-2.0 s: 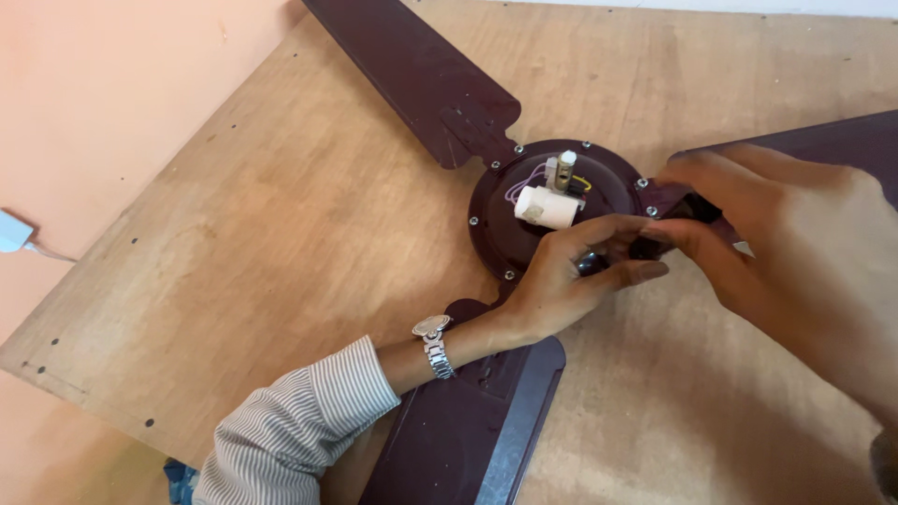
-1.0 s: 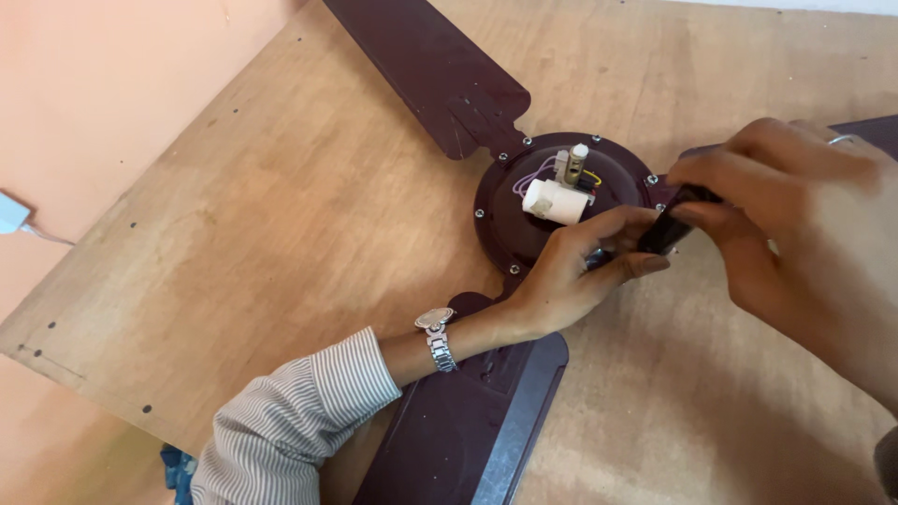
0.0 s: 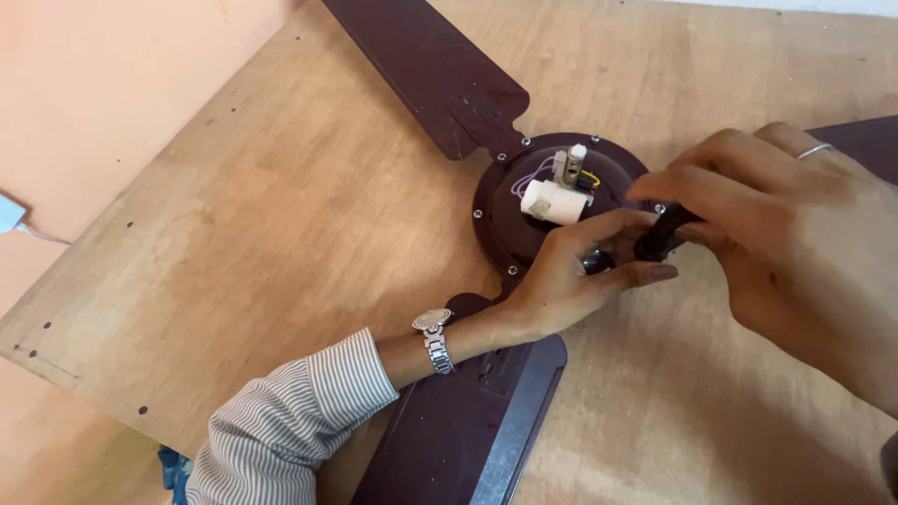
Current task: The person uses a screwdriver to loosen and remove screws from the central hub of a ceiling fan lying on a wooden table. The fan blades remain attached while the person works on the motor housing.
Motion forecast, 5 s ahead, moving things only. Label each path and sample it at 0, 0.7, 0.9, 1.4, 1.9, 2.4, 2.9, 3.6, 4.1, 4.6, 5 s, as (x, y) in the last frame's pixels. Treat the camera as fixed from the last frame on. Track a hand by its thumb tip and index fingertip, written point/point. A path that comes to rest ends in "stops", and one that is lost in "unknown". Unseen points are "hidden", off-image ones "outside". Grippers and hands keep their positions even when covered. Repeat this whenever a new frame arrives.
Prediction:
right hand: (689, 230)/(643, 188) (666, 215)/(695, 183) (683, 220)/(666, 184) (652, 240)/(656, 179) (664, 232)/(673, 182) (667, 231)/(680, 192) (667, 227)/(674, 192) (672, 217)/(668, 176) (666, 225)/(661, 183) (659, 232)/(668, 176) (665, 225)/(689, 171)

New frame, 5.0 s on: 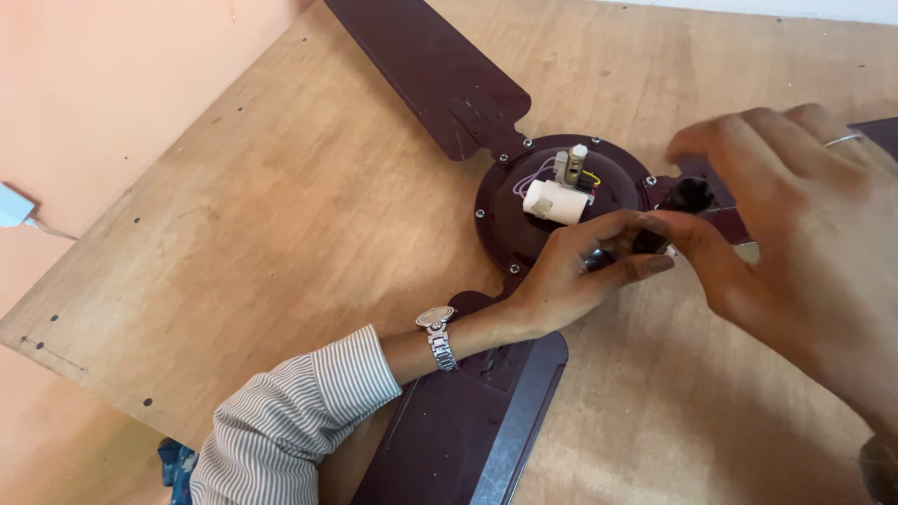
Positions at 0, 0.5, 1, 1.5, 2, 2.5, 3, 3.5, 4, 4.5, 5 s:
right hand: (664, 220)/(687, 167) (662, 213)/(683, 164) (672, 219)/(685, 179) (692, 207)/(677, 190) (678, 211)/(668, 173) (662, 204)/(660, 178) (687, 218)/(672, 179) (702, 212)/(665, 196) (698, 217)/(670, 192) (674, 221)/(660, 184) (698, 216)/(673, 189)

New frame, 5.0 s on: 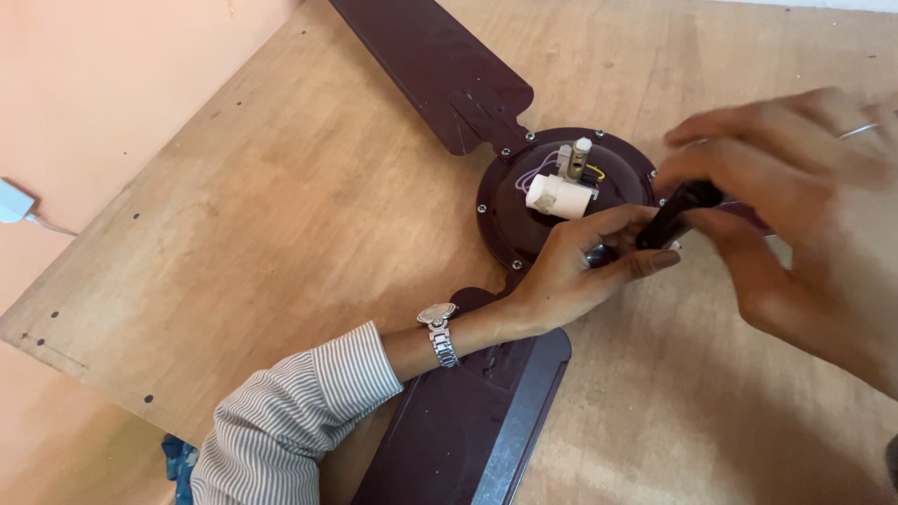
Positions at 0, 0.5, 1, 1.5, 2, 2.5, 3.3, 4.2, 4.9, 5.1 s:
right hand: (708, 212)/(683, 184) (682, 219)/(674, 168) (684, 206)/(701, 166) (703, 194)/(698, 162) (689, 212)/(688, 163) (690, 227)/(663, 195) (693, 213)/(682, 183) (686, 203)/(737, 171) (675, 228)/(688, 176) (694, 220)/(665, 192)

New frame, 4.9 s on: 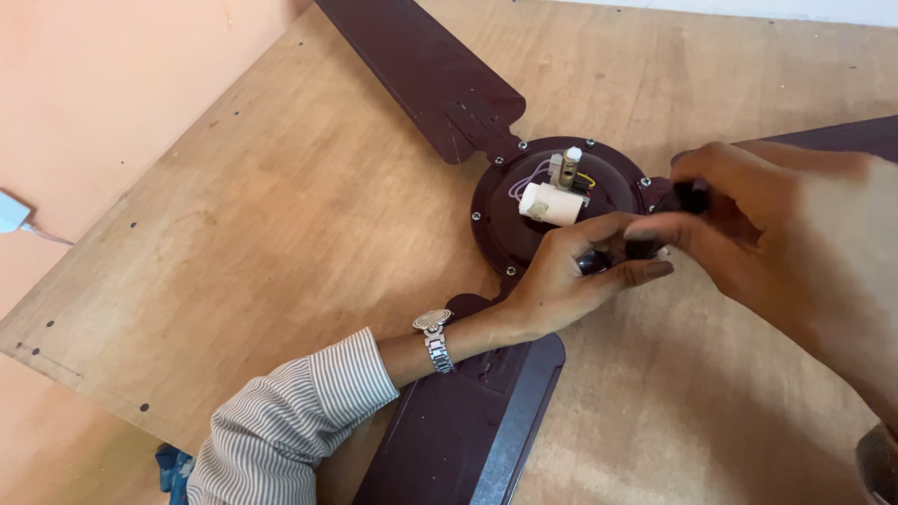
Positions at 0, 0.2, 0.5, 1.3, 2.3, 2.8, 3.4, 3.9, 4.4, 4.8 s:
black-handled screwdriver: (659, 226) (650, 231) (654, 226) (657, 228) (740, 190) (735, 197) (741, 196) (730, 199) (728, 203) (719, 200)
left hand: (659, 274)/(661, 236) (653, 273)/(655, 234) (654, 272)/(655, 233) (653, 269)/(656, 228) (622, 283)/(617, 267) (619, 266)/(620, 253) (616, 261)/(607, 270) (636, 289)/(615, 271) (624, 272)/(609, 274) (617, 269)/(607, 269)
right hand: (661, 232)/(672, 182) (677, 224)/(649, 198) (676, 217)/(666, 180) (644, 235)/(667, 188) (745, 158)/(766, 118) (737, 170)/(770, 142) (746, 173)/(780, 135) (731, 180)/(766, 143) (727, 180)/(762, 140) (725, 186)/(754, 150)

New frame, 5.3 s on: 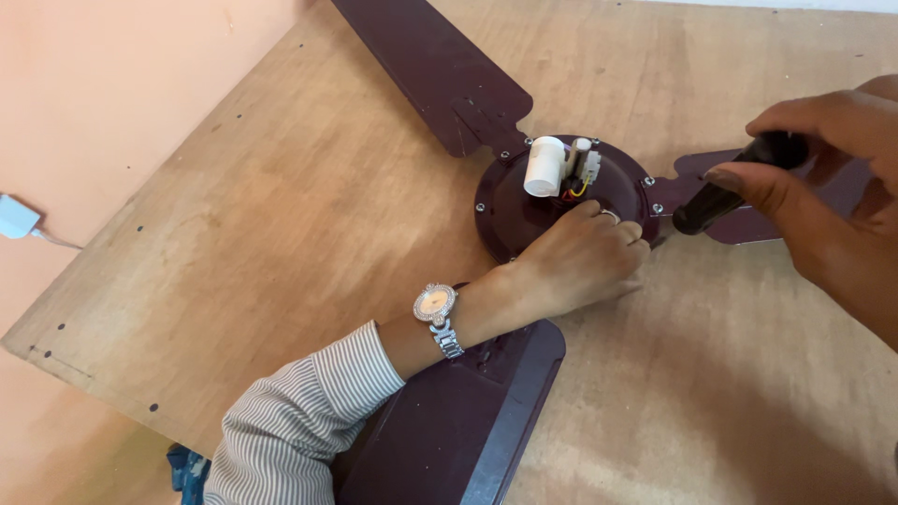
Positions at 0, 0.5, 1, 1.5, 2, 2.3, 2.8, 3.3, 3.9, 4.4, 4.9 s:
black-handled screwdriver: (720, 194) (717, 196) (726, 192) (729, 190) (745, 191) (745, 190) (736, 192) (739, 192) (740, 195) (836, 112) (689, 139)
left hand: (637, 288)/(622, 263) (627, 265)/(615, 261) (633, 262)/(623, 260) (629, 265)/(636, 243) (646, 321)/(661, 323) (645, 327)/(662, 325) (644, 332)/(665, 331) (646, 344)/(680, 342) (647, 342)/(686, 341) (675, 364)/(709, 362) (683, 383)/(689, 378)
right hand: (724, 176)/(755, 137) (718, 185)/(748, 143) (720, 176)/(754, 127) (727, 174)/(756, 133) (747, 171)/(784, 129) (735, 171)/(774, 121) (729, 174)/(768, 132) (730, 174)/(764, 130) (731, 173)/(759, 131) (747, 76)/(761, 42) unknown

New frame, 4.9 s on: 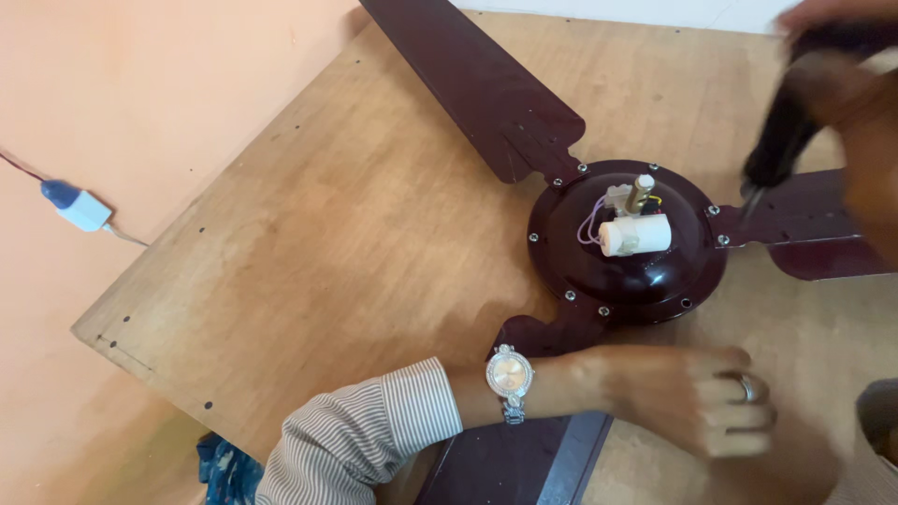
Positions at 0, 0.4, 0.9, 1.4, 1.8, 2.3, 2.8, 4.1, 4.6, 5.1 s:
black-handled screwdriver: (761, 177) (625, 197) (589, 179) (583, 190) (586, 189) (590, 175) (567, 181) (558, 180) (535, 194) (563, 189)
maroon three-blade ceiling fan: (629, 241) (629, 241) (629, 241) (629, 241) (629, 241) (629, 241) (649, 255) (642, 251) (643, 252) (627, 261)
left hand: (734, 422)/(741, 418) (718, 425)/(709, 417) (710, 416)/(727, 408) (709, 413)/(715, 406) (706, 413)/(713, 402) (675, 284)/(675, 261) (542, 166)/(575, 188) (540, 175)/(578, 180) (536, 172)/(563, 176) (558, 137)/(587, 141)

